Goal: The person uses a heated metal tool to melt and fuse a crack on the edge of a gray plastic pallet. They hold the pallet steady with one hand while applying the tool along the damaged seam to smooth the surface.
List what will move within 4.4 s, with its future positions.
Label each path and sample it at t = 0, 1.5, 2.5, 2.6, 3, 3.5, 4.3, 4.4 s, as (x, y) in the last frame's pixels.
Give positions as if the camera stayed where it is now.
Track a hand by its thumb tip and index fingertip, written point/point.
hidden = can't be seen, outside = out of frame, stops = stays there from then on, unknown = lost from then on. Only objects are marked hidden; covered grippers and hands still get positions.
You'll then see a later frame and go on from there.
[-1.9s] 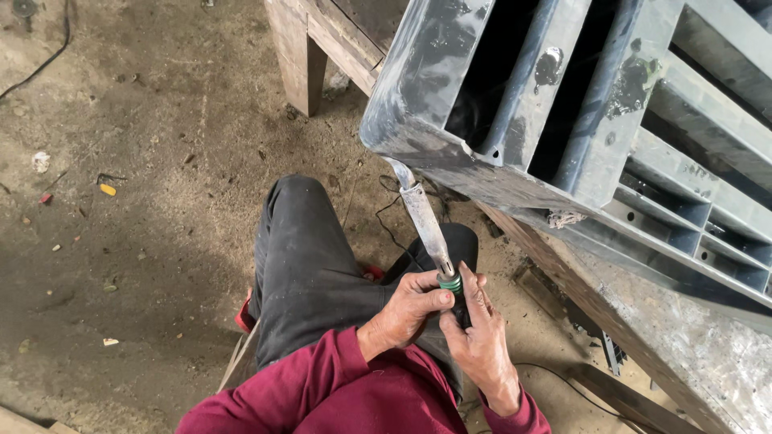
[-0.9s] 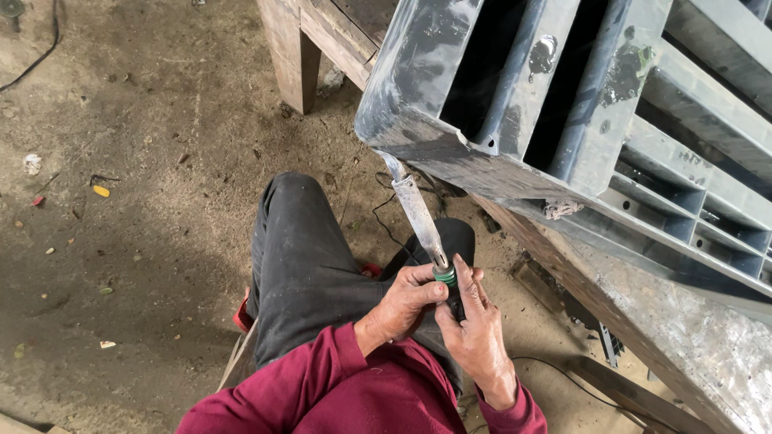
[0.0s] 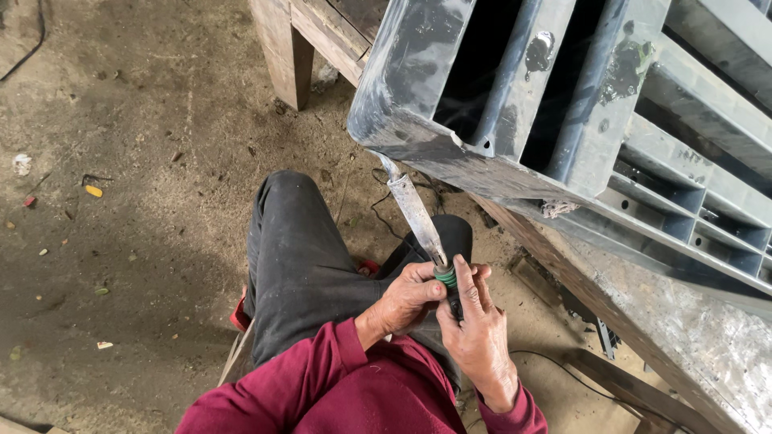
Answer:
soldering iron with green and black handle: (427, 235) (453, 247) (463, 243) (456, 242) (453, 239) (464, 239) stops
left hand: (440, 287)/(469, 272) (469, 307)/(493, 287) (475, 308)/(491, 287) (470, 304)/(489, 284) (473, 304)/(487, 281) (476, 306)/(488, 287) (476, 308)/(483, 293) (474, 304)/(482, 292)
right hand: (445, 300)/(463, 255) (464, 313)/(489, 269) (463, 314)/(492, 271) (461, 317)/(488, 270) (459, 313)/(489, 269) (460, 314)/(493, 270) (460, 310)/(493, 266) (459, 316)/(492, 273)

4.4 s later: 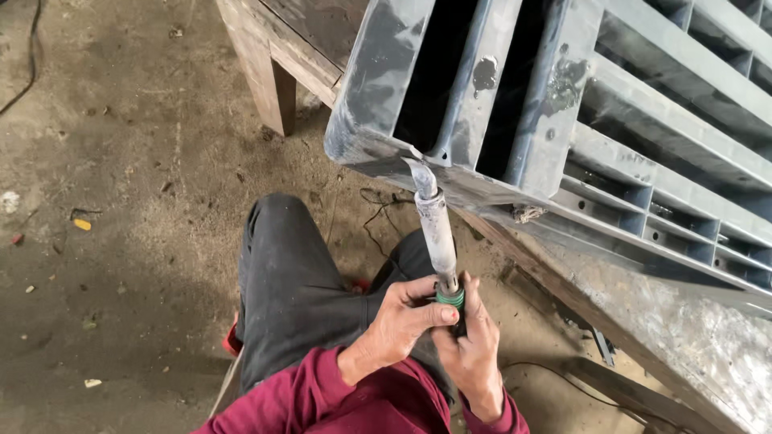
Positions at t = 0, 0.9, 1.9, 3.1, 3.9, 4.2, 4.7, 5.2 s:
soldering iron with green and black handle: (442, 252) (433, 259) (437, 255) (432, 256) (410, 249) (408, 252) (414, 254) (407, 250)
left hand: (451, 312)/(459, 301) (452, 321)/(460, 304) (444, 321)/(455, 307) (442, 318)/(453, 306) (427, 303)/(440, 291) (428, 306)/(443, 290) (429, 308)/(444, 292) (422, 304)/(440, 290)
right hand: (443, 328)/(470, 284) (442, 329)/(461, 283) (439, 325)/(461, 280) (436, 326)/(459, 283) (424, 319)/(439, 273) (423, 321)/(441, 277) (425, 319)/(443, 276) (422, 322)/(437, 276)

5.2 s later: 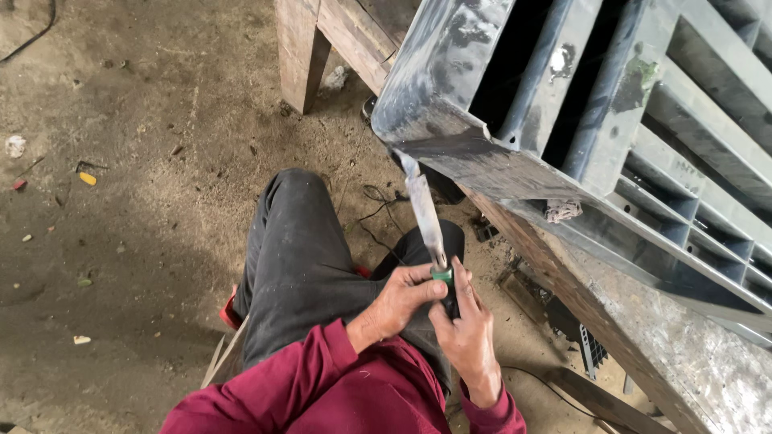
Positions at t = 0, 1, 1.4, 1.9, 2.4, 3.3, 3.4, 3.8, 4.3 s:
soldering iron with green and black handle: (431, 233) (458, 242) (487, 245) (448, 237) (464, 245) (420, 254) (430, 250) (430, 234) (576, 268)
left hand: (443, 287)/(460, 276) (473, 294)/(485, 286) (489, 303)/(506, 285) (464, 289)/(478, 275) (470, 301)/(483, 290) (440, 303)/(454, 287) (441, 300)/(458, 285) (439, 274)/(456, 267) (370, 222)/(343, 179)
right hand: (438, 306)/(458, 262) (465, 305)/(491, 266) (478, 307)/(514, 270) (456, 305)/(477, 262) (459, 311)/(489, 272) (437, 315)/(452, 270) (439, 313)/(457, 271) (437, 296)/(454, 255) (533, 309)/(588, 290)

